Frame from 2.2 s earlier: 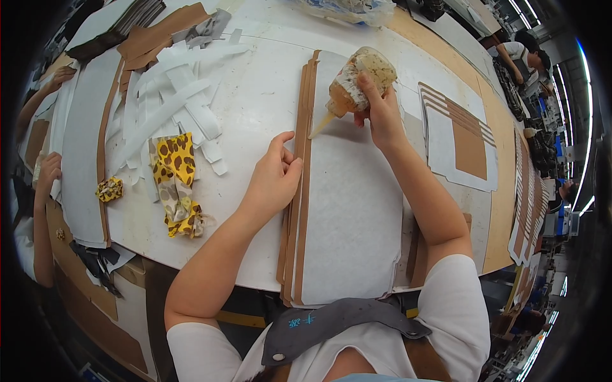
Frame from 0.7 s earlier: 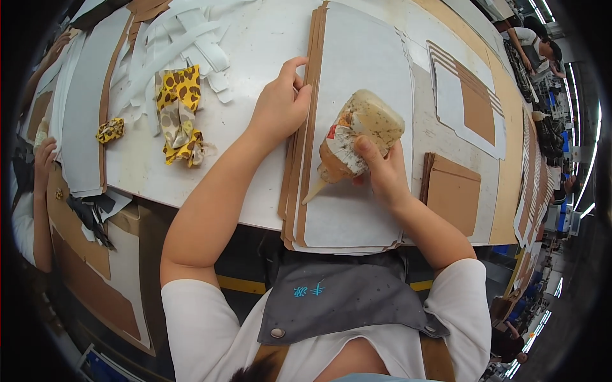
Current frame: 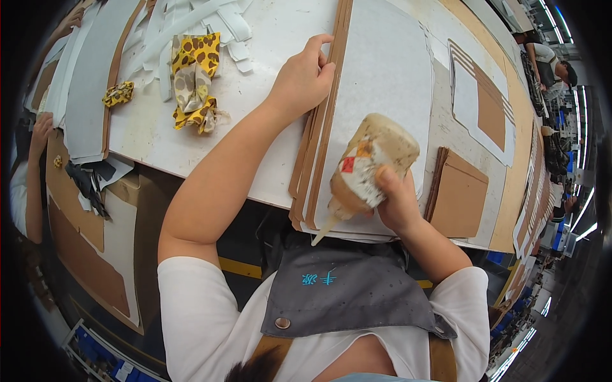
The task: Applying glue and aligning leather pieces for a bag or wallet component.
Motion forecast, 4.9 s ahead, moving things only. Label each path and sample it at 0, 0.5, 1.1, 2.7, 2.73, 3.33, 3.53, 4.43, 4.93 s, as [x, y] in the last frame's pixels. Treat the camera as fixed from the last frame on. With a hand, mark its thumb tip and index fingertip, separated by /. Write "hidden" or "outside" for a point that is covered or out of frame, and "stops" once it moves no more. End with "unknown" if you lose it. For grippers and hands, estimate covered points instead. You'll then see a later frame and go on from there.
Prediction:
glue squeeze bottle: [372, 166] [398, 138] outside [399, 4] [399, 6] [392, 63] [387, 86] [383, 214] [557, 187]
left hand: [330, 67]/[329, 43] [331, 68]/[331, 43] [326, 72]/[325, 48] [326, 72]/[324, 47] [326, 72]/[324, 47] [326, 70]/[325, 43] [326, 68]/[326, 43] [329, 65]/[329, 40] [319, 52]/[319, 33]
right hand: [382, 172]/[365, 147] [403, 145]/[395, 118] outside outside/[393, 2] outside/[392, 4] [392, 55]/[384, 55] [386, 79]/[379, 76] [358, 236]/[355, 190] [556, 203]/[557, 175]

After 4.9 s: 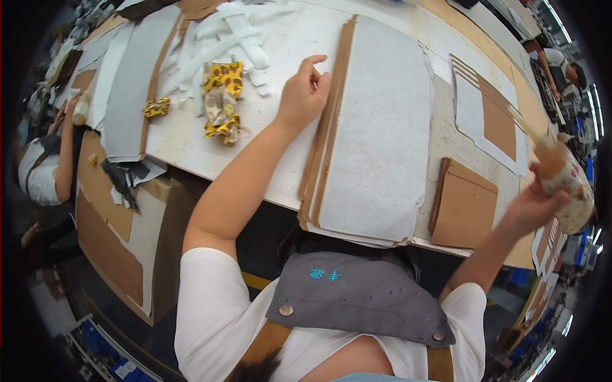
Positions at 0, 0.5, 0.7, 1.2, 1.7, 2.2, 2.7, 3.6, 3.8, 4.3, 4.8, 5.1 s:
glue squeeze bottle: [562, 181] [507, 226] stops
brown rectangular leather piece: [466, 205] [466, 205] [466, 205] [467, 200] [454, 194] [546, 237] [487, 182] [433, 168] [397, 138] [369, 119] stops
left hand: [322, 77]/[321, 61] [316, 76]/[318, 60] [334, 84]/[339, 64] [427, 205]/[436, 182] [436, 221]/[442, 202] [437, 232]/[445, 215] [441, 185]/[441, 180] [386, 209]/[398, 192] [382, 206]/[382, 175] [372, 186]/[356, 156] stops
right hand: [560, 197]/[561, 169] [504, 222]/[519, 217] [502, 208]/[516, 201] [442, 199]/[448, 195] [464, 201]/[464, 196] [549, 244]/[554, 229] [528, 194]/[520, 171] [479, 140]/[474, 128] [432, 91]/[428, 80] [373, 70]/[368, 63] [372, 72]/[368, 67] [372, 72]/[371, 60]

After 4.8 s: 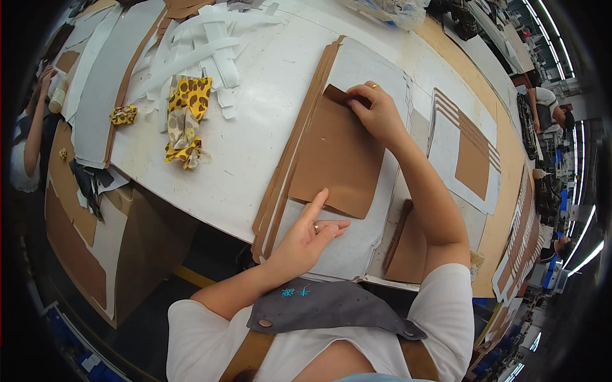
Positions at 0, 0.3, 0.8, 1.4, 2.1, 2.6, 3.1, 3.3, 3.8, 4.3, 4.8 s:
glue squeeze bottle: [476, 264] [476, 264] [476, 264] [476, 264] [476, 264] [476, 264] [476, 264] [476, 264] [476, 264] [487, 229] [497, 178]
left hand: [334, 225]/[322, 190] [334, 225]/[323, 190] [334, 225]/[323, 190] [333, 246]/[343, 225] [346, 230]/[345, 203] [345, 223]/[343, 196] [323, 220]/[318, 190] [320, 217]/[313, 187] [308, 207]/[306, 181] [307, 120]/[307, 103] [296, 110]/[298, 101]
right hand: [352, 102]/[349, 95] [352, 101]/[354, 88] [362, 92]/[366, 78] [338, 162]/[330, 152] [339, 149]/[333, 133] [337, 119]/[335, 96] [331, 173]/[320, 144] [328, 157]/[318, 126] [409, 110]/[411, 93] [467, 259]/[469, 254] [506, 181]/[490, 162]

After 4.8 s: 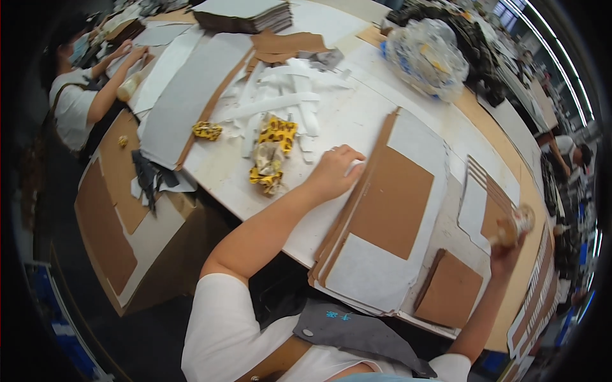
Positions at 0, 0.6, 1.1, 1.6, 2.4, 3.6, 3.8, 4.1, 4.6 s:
glue squeeze bottle: [514, 226] [439, 132] [433, 127] [430, 133] [416, 167] [429, 148] [421, 162] [410, 187] [443, 150]
right hand: [523, 231]/[510, 217] [436, 129]/[433, 130] [431, 123]/[429, 125] [427, 130]/[428, 130] [412, 169]/[409, 165] [428, 147]/[425, 144] [422, 162]/[417, 157] [405, 192]/[401, 186] [440, 147]/[432, 145]

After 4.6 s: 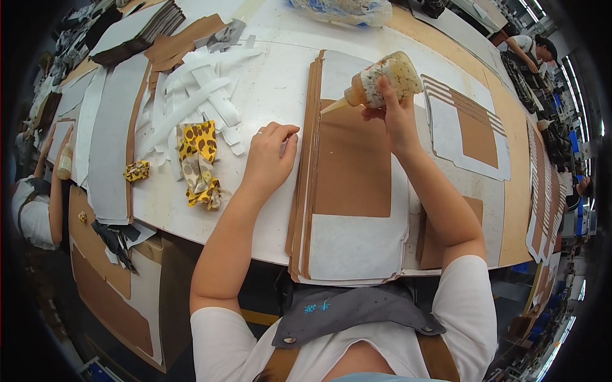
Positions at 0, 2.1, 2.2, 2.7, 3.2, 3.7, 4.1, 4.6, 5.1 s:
glue squeeze bottle: [384, 82] [510, 249] stops
brown rectangular leather piece: [353, 160] [353, 160] [353, 160] [351, 158] [458, 126] [531, 103] [494, 142] [469, 145] [464, 143]
long white-backed leather panel: [358, 161] [358, 161] [358, 161] [356, 159] [463, 132] [531, 113] [489, 147] [465, 149] [461, 148]
left hand: [292, 137]/[294, 131] [360, 278]/[365, 266] [359, 279]/[364, 266] [362, 273]/[365, 265] [381, 270]/[385, 261] [422, 151]/[421, 146] [431, 127]/[429, 126] [424, 128]/[420, 130] [422, 128]/[410, 120]
right hand: [383, 77]/[373, 77] [401, 127]/[398, 114] [384, 102]/[385, 90] [374, 77]/[376, 76] [537, 40]/[527, 23] unknown

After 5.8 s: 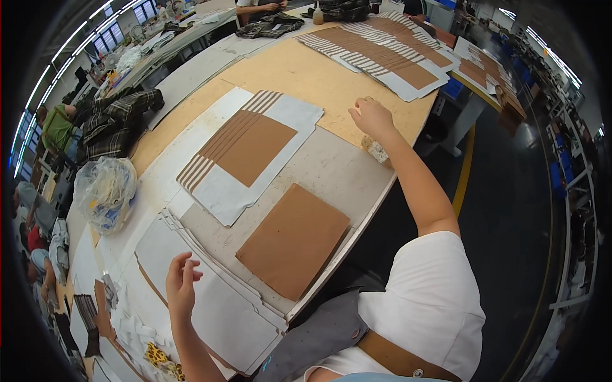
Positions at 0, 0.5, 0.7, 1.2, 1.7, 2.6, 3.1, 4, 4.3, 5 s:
glue squeeze bottle: [378, 151] [365, 152] [293, 167] [147, 245] [126, 248] [111, 240] [111, 244] [117, 253] [113, 244] [125, 267]
left hand: [188, 262]/[191, 254] [169, 326]/[173, 319] [168, 314]/[171, 309] [175, 311]/[174, 306] [180, 308]/[172, 300] stops
right hand: [351, 111]/[358, 107] [356, 144]/[364, 150] [304, 136]/[294, 150] [156, 226]/[164, 223] [129, 223]/[140, 225] [113, 235]/[120, 214] [112, 235]/[117, 218] [120, 242]/[128, 230] [116, 236]/[121, 215] [127, 251]/[136, 245]

